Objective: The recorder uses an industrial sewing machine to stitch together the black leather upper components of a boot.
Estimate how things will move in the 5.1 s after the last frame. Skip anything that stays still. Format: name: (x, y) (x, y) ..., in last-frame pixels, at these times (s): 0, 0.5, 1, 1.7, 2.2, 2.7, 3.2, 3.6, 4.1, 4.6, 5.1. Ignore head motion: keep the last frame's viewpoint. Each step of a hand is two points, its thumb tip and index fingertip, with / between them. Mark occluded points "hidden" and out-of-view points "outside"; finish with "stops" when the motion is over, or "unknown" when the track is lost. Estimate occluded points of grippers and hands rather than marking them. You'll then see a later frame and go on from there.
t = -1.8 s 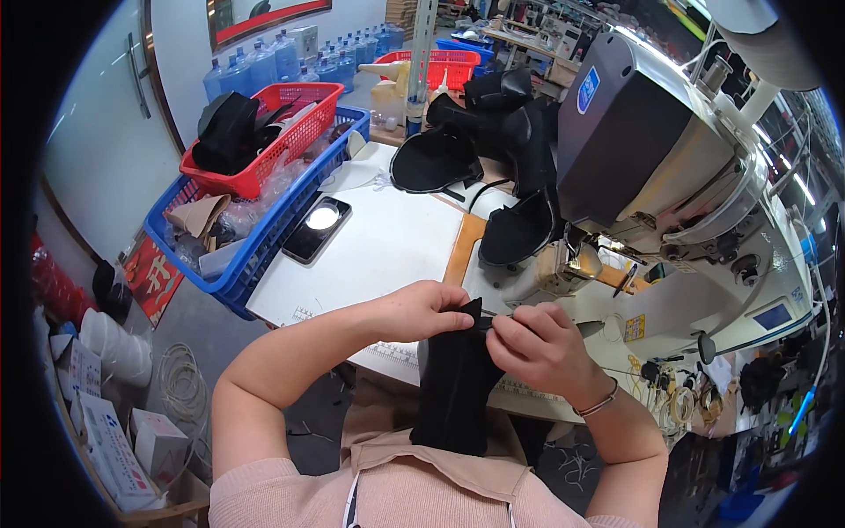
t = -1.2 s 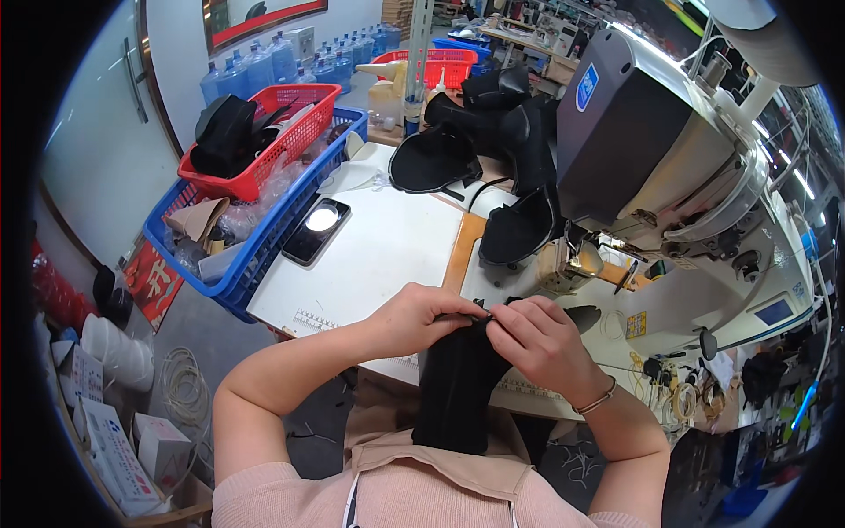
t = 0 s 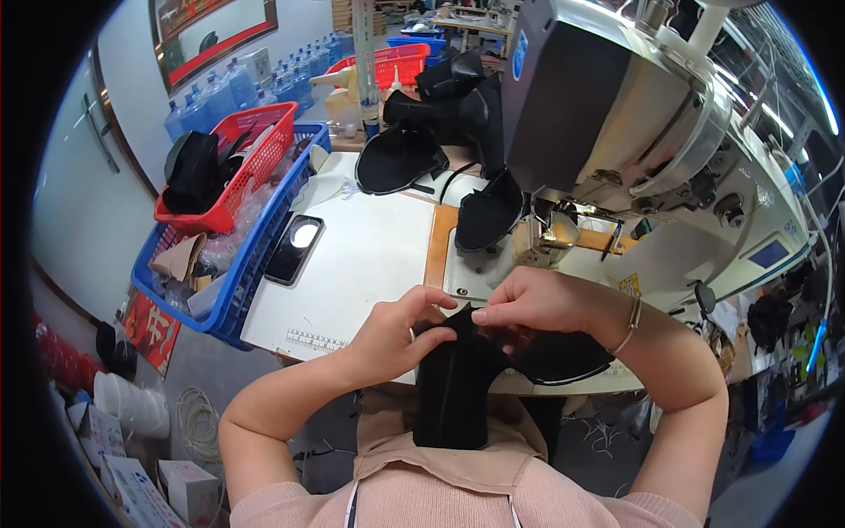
black leather boot upper: (465, 370) (463, 371) (460, 368) (461, 372) (458, 374) (456, 373) (545, 346) (580, 301) (575, 298) (560, 329) (536, 364)
left hand: (448, 335)/(446, 305) (449, 342)/(449, 311) (447, 350)/(445, 315) (451, 354)/(457, 319) (444, 358)/(453, 340) (453, 350)/(439, 347) (524, 318)/(516, 317) (547, 264)/(544, 270) (539, 243)/(539, 252) (532, 285)/(523, 288) (494, 323)/(488, 327)
right hand: (474, 323)/(488, 341) (479, 348)/(476, 342) (493, 383)/(475, 353) (502, 376)/(481, 361) (502, 390)/(475, 368) (491, 389)/(471, 358) (593, 317)/(560, 310) (594, 274)/(584, 258) (580, 248)/(571, 236) (593, 288)/(591, 279) (539, 321)/(552, 283)

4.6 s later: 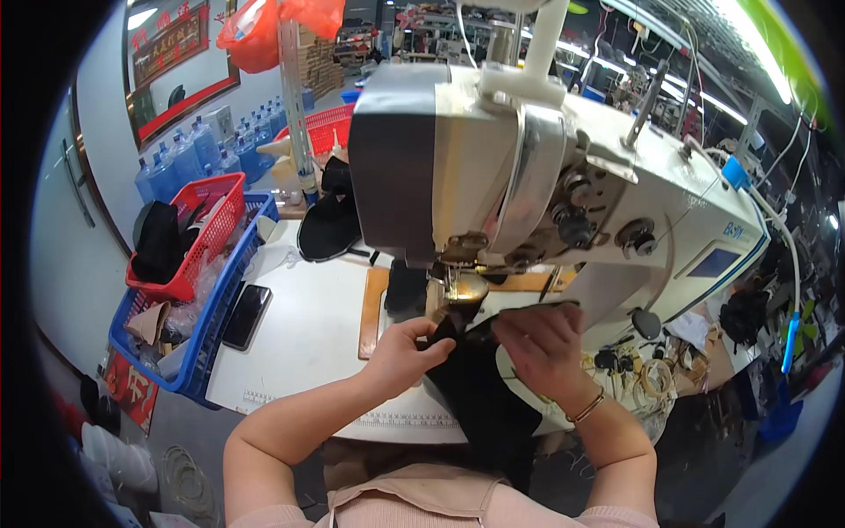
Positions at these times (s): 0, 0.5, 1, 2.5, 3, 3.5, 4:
black leather boot upper: (482, 380) (461, 415) (462, 390) (347, 359) stops
left hand: (451, 341)/(446, 344) (420, 379)/(417, 383) (419, 406)/(412, 399) (350, 422)/(346, 415) (349, 423)/(346, 415) (351, 428)/(349, 414) (350, 433)/(348, 413)
right hand: (511, 337)/(503, 330) (458, 374)/(461, 339) (475, 411)/(456, 403) (367, 415)/(362, 406) (366, 414)/(362, 407) (370, 407)/(363, 399) (363, 416)/(359, 402)

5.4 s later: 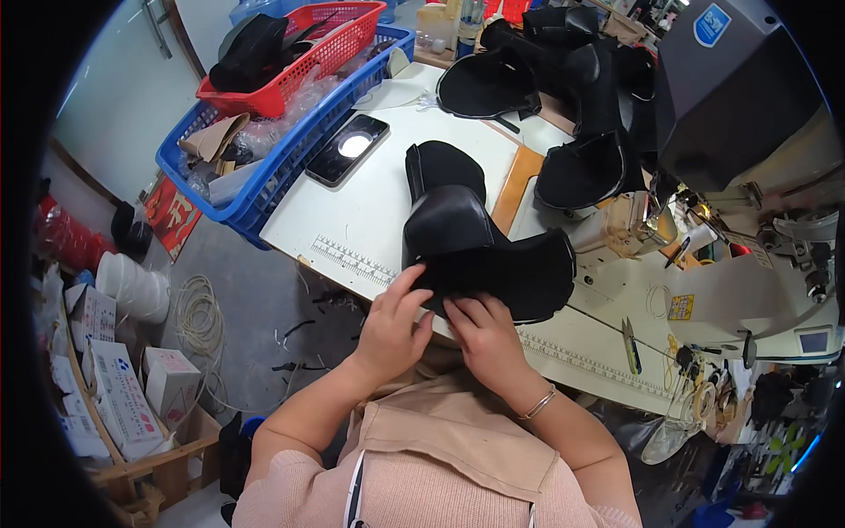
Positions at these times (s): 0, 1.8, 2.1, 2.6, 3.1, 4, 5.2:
black leather boot upper: (465, 240) (431, 162) (464, 207) (485, 191) (532, 106) (576, 209) (573, 211)
left hand: (431, 317)/(434, 294) (505, 301)/(504, 262) (481, 229)/(483, 219) (504, 198)/(496, 184) (605, 118)/(626, 114) (624, 229)/(612, 229) (621, 231)/(613, 229)
right hand: (459, 329)/(453, 308) (514, 184)/(502, 183) (503, 234)/(500, 244) (552, 281)/(541, 280) (615, 189)/(628, 182) (643, 232)/(646, 213) (641, 231)/(644, 217)

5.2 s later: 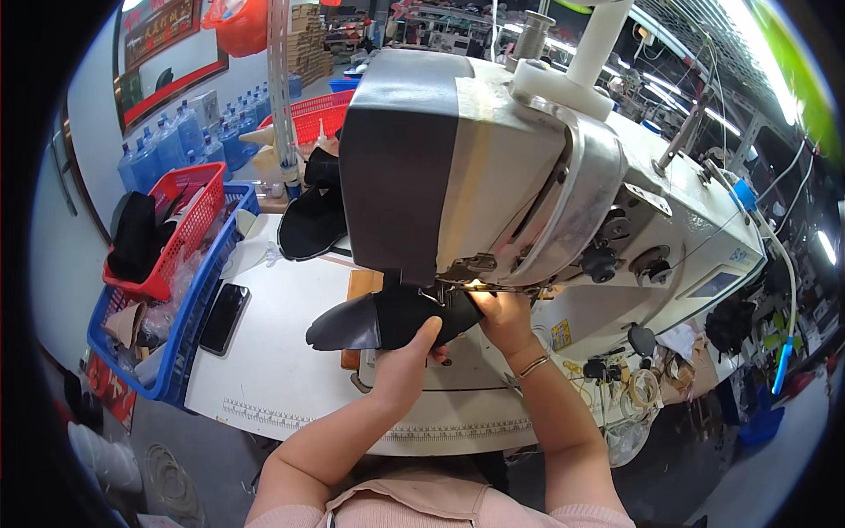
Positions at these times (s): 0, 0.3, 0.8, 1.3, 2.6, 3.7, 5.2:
black leather boot upper: (393, 318) (396, 322) (394, 317) (391, 312) (386, 305) (377, 293) (376, 290)
left hand: (436, 320)/(433, 318) (438, 320)/(433, 320) (439, 318)/(433, 319) (435, 322)/(432, 319) (418, 317)/(429, 327) (429, 302)/(428, 328) (416, 292)/(419, 302)
right hand: (474, 299)/(465, 290) (473, 297)/(466, 287) (475, 296)/(468, 285) (480, 311)/(464, 294) (481, 307)/(461, 287) (476, 293)/(465, 283) (533, 313)/(535, 307)

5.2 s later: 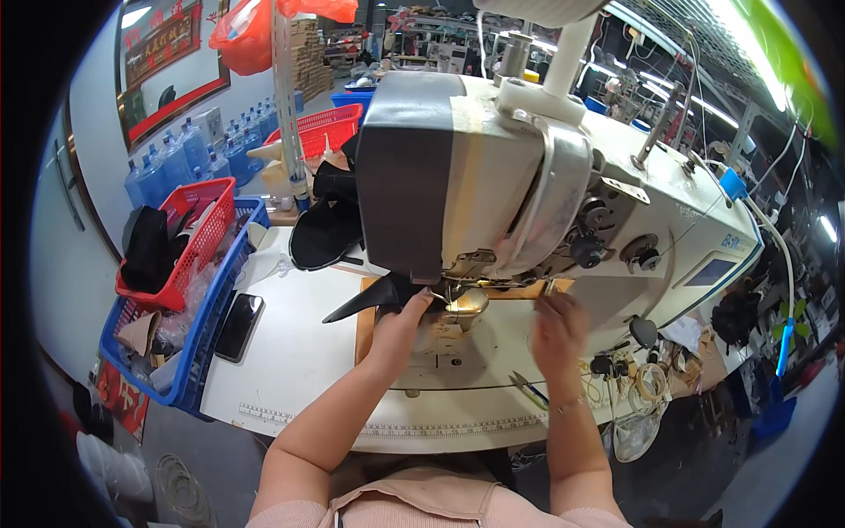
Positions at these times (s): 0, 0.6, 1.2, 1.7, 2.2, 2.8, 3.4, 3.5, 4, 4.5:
black leather boot upper: (387, 294) (397, 322) (398, 321) (398, 323) (401, 323) (399, 323) (396, 315) (395, 313) (387, 308) (380, 299)
left hand: (425, 295)/(428, 304) (435, 334)/(415, 323) (431, 334)/(416, 317) (434, 336)/(419, 320) (431, 334)/(419, 318) (436, 331)/(414, 314) (436, 322)/(422, 309) (434, 317)/(423, 307) (438, 319)/(422, 299) (439, 302)/(431, 290)
right hand: (537, 311)/(539, 304) (495, 307)/(473, 292) (491, 305)/(469, 292) (500, 311)/(474, 294) (634, 340)/(637, 331) (491, 324)/(478, 306) (489, 315)/(473, 298) (488, 313)/(473, 297) (490, 302)/(473, 292) (489, 301)/(479, 288)

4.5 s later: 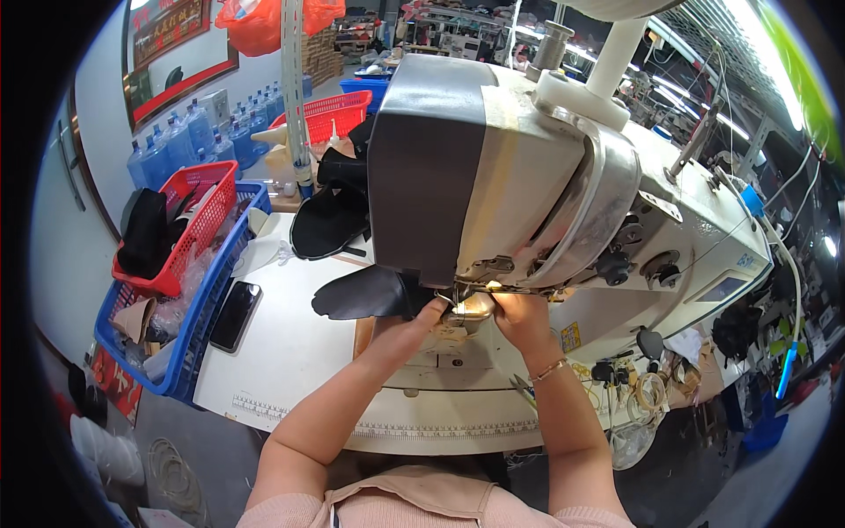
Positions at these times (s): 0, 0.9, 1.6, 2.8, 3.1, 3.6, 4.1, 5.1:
black leather boot upper: (383, 294) (383, 292) (513, 319) (511, 321) (512, 322) (520, 323) (521, 325) (493, 361)
left hand: (444, 302)/(436, 287) (436, 298)/(429, 312) (445, 264)/(445, 267) (440, 305)/(430, 277) (445, 308)/(431, 287) (446, 306)/(433, 288) (446, 308)/(433, 287) (446, 315)/(439, 288)
right hand: (495, 302)/(485, 289) (498, 290)/(499, 283) (534, 349)/(571, 311) unknown

